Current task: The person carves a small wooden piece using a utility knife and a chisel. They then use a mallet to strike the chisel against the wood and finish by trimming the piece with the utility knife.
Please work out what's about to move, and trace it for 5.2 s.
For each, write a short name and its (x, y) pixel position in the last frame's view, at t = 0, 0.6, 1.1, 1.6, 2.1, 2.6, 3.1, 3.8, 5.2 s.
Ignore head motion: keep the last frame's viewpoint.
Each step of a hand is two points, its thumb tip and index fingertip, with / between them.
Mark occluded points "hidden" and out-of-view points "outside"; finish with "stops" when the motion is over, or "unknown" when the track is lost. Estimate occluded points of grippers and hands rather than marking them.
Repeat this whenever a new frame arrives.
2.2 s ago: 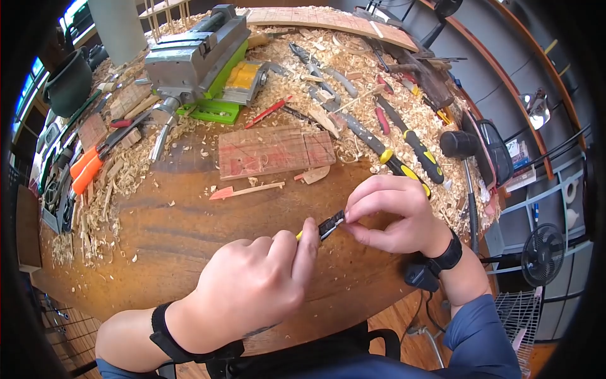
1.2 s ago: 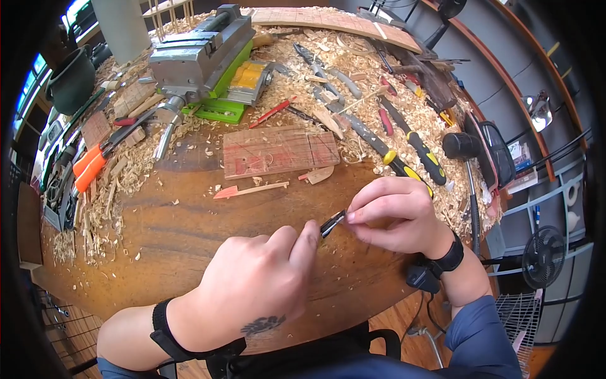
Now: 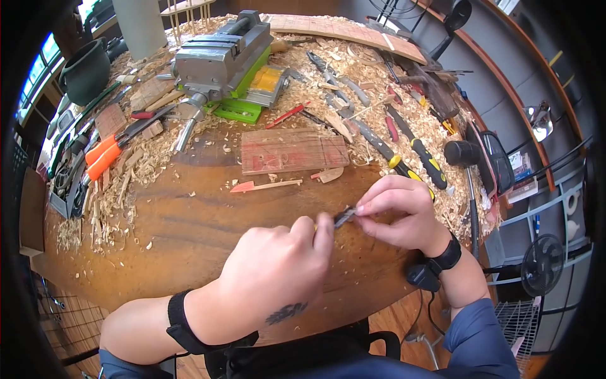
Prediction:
yellow and black utility knife: (318, 227) (312, 202) (267, 206) stops
orange-handled chisel: (119, 147) (119, 147) (122, 145) (97, 93) (368, 129) (358, 163) (344, 126) (349, 133) (360, 143)
small pale wooden piece: (356, 209) (353, 220) (361, 197) (346, 212) (367, 200) (353, 202) (350, 205) (351, 204) (345, 205)
left hand: (303, 250)/(317, 216) (290, 224)/(294, 199) (104, 162)/(108, 149) (67, 80)/(64, 71) (441, 38)/(423, 24) (413, 100)/(400, 105) (389, 24)/(361, 45) (394, 42)/(370, 64) (410, 54)/(387, 80)
right hand: (357, 219)/(361, 215) (353, 227)/(346, 218) (359, 208)/(350, 197) (345, 224)/(336, 216) (372, 204)/(356, 196) (357, 205)/(351, 193) (354, 203)/(350, 194) (354, 203)/(349, 195) (348, 199)/(343, 195)

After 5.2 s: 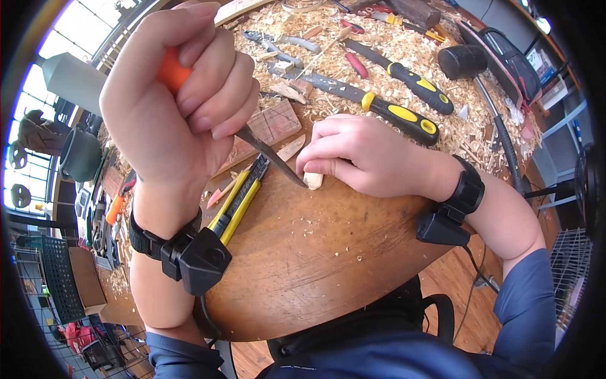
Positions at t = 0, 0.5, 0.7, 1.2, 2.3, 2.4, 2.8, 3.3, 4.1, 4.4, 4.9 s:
orange-handled chisel: (232, 125) (239, 135) (235, 132) (225, 126) (249, 150) (238, 133) (237, 89) (205, 146) (231, 155) (236, 155) (241, 158)
small pale wooden piece: (313, 178) (315, 176) (319, 173) (317, 178) (319, 179) (319, 182) (320, 184) (322, 186) (326, 189) stops
left hand: (192, 3)/(172, 60) outside/(188, 60) outside/(184, 63) (193, 5)/(171, 68) (207, 11)/(186, 97) (226, 18)/(196, 105) (255, 43)/(211, 132) (164, 11)/(143, 84) (172, 16)/(160, 99) (177, 18)/(166, 96) (188, 17)/(174, 102)
right hand: (310, 171)/(309, 167) (316, 172)/(308, 164) (323, 180)/(315, 167) (322, 183)/(319, 172) (323, 180)/(312, 172) (322, 181)/(312, 173) (325, 185)/(314, 174) (324, 182)/(321, 175) (328, 189)/(322, 183) stops

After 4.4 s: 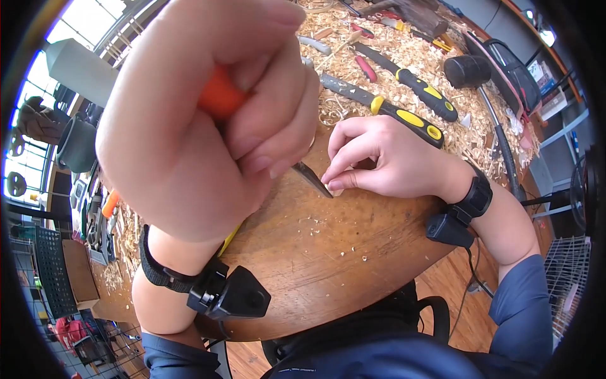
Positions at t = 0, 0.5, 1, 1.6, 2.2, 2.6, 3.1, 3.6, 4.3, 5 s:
yellow and black utility knife: (233, 233) (233, 233) (233, 233) (233, 233) (233, 233) (213, 225) (243, 241) (290, 206) (282, 223) (259, 218)
orange-handled chisel: (272, 145) (278, 149) (321, 187) (114, 178) (138, 210) (146, 213) stops
small pale wooden piece: (335, 189) (336, 190) (335, 186) (338, 181) (333, 181) (337, 181) (341, 180) (341, 179) (334, 197) (329, 200)
left hand: outside/(205, 74) outside/(217, 80) (280, 4)/(232, 93) (64, 155)/(67, 151) (117, 215)/(117, 206) (235, 229)/(233, 187) (233, 232)/(245, 208) (266, 224)/(268, 200) (284, 231)/(292, 208) (276, 229)/(276, 201)
right hand: (336, 188)/(329, 181) (335, 188)/(330, 182) (334, 190)/(330, 182) (335, 189)/(338, 177) (336, 187)/(338, 176) (337, 180)/(336, 169) (336, 174)/(337, 167) (339, 180)/(334, 172) (329, 200)/(333, 186) (318, 196)/(320, 191)

